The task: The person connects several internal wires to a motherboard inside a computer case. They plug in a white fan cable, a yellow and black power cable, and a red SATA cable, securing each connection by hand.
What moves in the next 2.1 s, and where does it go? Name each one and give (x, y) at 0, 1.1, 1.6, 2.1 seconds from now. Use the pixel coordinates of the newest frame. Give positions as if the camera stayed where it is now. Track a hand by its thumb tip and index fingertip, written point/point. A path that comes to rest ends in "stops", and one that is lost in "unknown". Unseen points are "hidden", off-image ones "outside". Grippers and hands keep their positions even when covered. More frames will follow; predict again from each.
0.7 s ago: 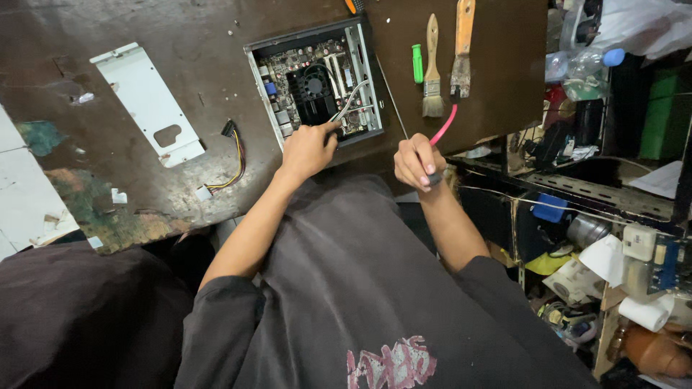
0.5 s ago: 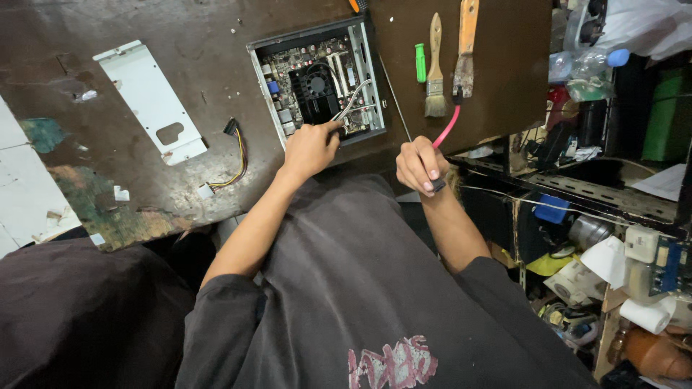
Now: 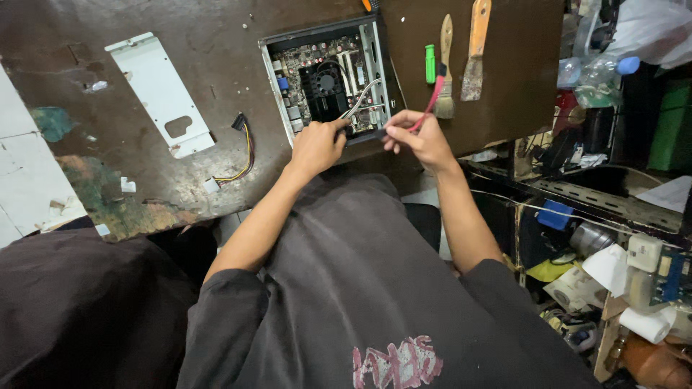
red SATA cable: (430, 105) (372, 83) (375, 89) (372, 90)
right hand: (388, 129)/(385, 127) (361, 115)/(367, 102) (362, 116)/(370, 117) (363, 114)/(372, 116)

